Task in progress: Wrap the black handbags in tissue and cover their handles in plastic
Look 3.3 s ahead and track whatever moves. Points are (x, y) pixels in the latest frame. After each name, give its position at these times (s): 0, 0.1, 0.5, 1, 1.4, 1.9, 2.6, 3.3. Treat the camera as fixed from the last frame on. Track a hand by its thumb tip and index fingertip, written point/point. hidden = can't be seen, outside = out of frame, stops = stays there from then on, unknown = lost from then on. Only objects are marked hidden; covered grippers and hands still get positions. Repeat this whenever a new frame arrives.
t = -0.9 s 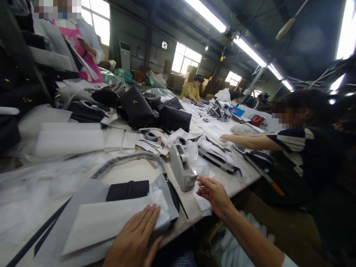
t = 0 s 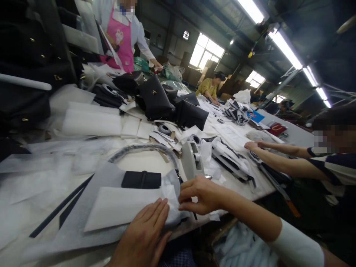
black handbag wrapped in white tissue: (129, 202) (129, 201) (130, 201) (132, 200) (133, 200) (132, 199) (135, 200) (147, 197)
piece of clear tape: (177, 202) (169, 199) (163, 193) (163, 189) (167, 190) (163, 189) hidden hidden
left hand: (165, 228)/(171, 206) (166, 227)/(171, 207) (166, 223)/(169, 206) (163, 220)/(168, 204) (160, 223)/(170, 206) (160, 224)/(170, 204) (143, 241)/(161, 217) (109, 220)/(135, 207)
right hand: (181, 209)/(181, 207) (174, 203)/(175, 201) (164, 194)/(165, 190) (164, 186)/(168, 176) (163, 170)/(165, 166) (163, 185)/(162, 176) (160, 234)/(158, 200) (175, 224)/(171, 211)

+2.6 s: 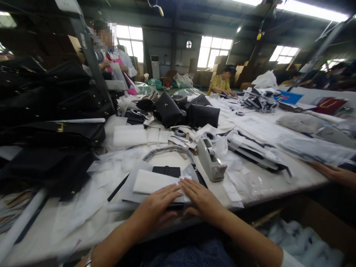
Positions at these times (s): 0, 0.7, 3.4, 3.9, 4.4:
black handbag wrapped in white tissue: (161, 184) (169, 180) hidden (169, 180) (169, 179)
white tissue strip: hidden hidden (237, 143) (220, 196) (174, 221)
left hand: (171, 211)/(180, 194) (147, 197)/(162, 188) unknown
right hand: (184, 212)/(179, 184) (193, 201)/(187, 188) (236, 142)/(243, 147) (219, 184)/(217, 187) (174, 208)/(170, 202)

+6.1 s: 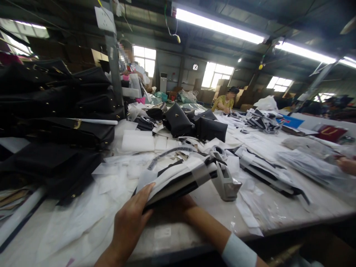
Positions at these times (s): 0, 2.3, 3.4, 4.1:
black handbag wrapped in white tissue: (174, 180) (174, 199) (182, 194) (186, 199)
white tissue strip: hidden (160, 158) (170, 207) (168, 231)
left hand: (142, 205)/(151, 184) (163, 222)/(173, 207) (162, 222)/(172, 210) (160, 224)/(166, 212)
right hand: (165, 205)/(160, 193) (153, 159)/(150, 161) (177, 211)/(161, 212) (176, 225)/(159, 223)

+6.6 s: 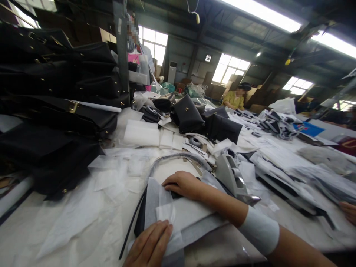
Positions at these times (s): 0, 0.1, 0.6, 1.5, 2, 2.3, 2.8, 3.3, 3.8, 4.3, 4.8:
black handbag wrapped in white tissue: (181, 211) (183, 213) (191, 211) (196, 212) (196, 215) (194, 214) (196, 219) (196, 219) (197, 214) (198, 217) (199, 217)
white tissue strip: (169, 221) (170, 225) outside outside outside outside outside outside (172, 262) (172, 261) (173, 257)
left hand: (152, 247)/(170, 231) (152, 247)/(171, 231) (151, 248)/(171, 227) (154, 252)/(172, 226) (151, 251)/(172, 227) (149, 252)/(172, 228) (153, 250)/(171, 233) (161, 252)/(172, 233) (158, 241)/(168, 233) (159, 245)/(170, 235) (163, 261)/(174, 242)
right hand: (166, 190)/(161, 187) (165, 186)/(160, 182) outside outside outside outside outside/(177, 245) (178, 246)/(175, 235) (178, 245)/(178, 236) (182, 248)/(176, 240) (185, 259)/(177, 249)

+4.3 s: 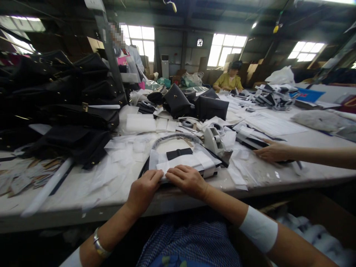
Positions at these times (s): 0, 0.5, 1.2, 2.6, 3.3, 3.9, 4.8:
white tissue strip: (165, 185) (165, 183) (165, 206) (166, 177) (166, 172) (166, 170) (164, 164)
left hand: (157, 179)/(164, 174) (160, 187)/(165, 176) (155, 189)/(166, 177) (153, 188)/(159, 175) (157, 181)/(162, 175) (164, 177)/(167, 170) (165, 179)/(170, 169)
right hand: (170, 178)/(167, 175) (172, 182)/(168, 180) (170, 205)/(163, 203) (168, 169)/(164, 172) (168, 167)/(168, 169) (166, 166)/(165, 157) (197, 142)/(196, 140)

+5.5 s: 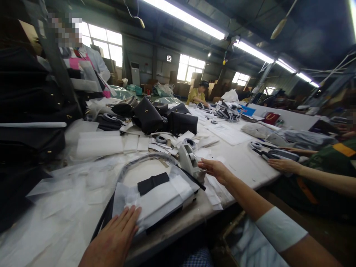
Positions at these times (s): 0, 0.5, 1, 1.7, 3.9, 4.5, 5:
piece of clear tape: hidden hidden hidden (205, 176) (135, 203) (134, 198) (133, 198)
left hand: (137, 232)/(141, 212) (138, 232)/(141, 212) (138, 232)/(141, 212) (138, 233)/(141, 213) (131, 226)/(139, 214) (133, 227)/(139, 214) unknown

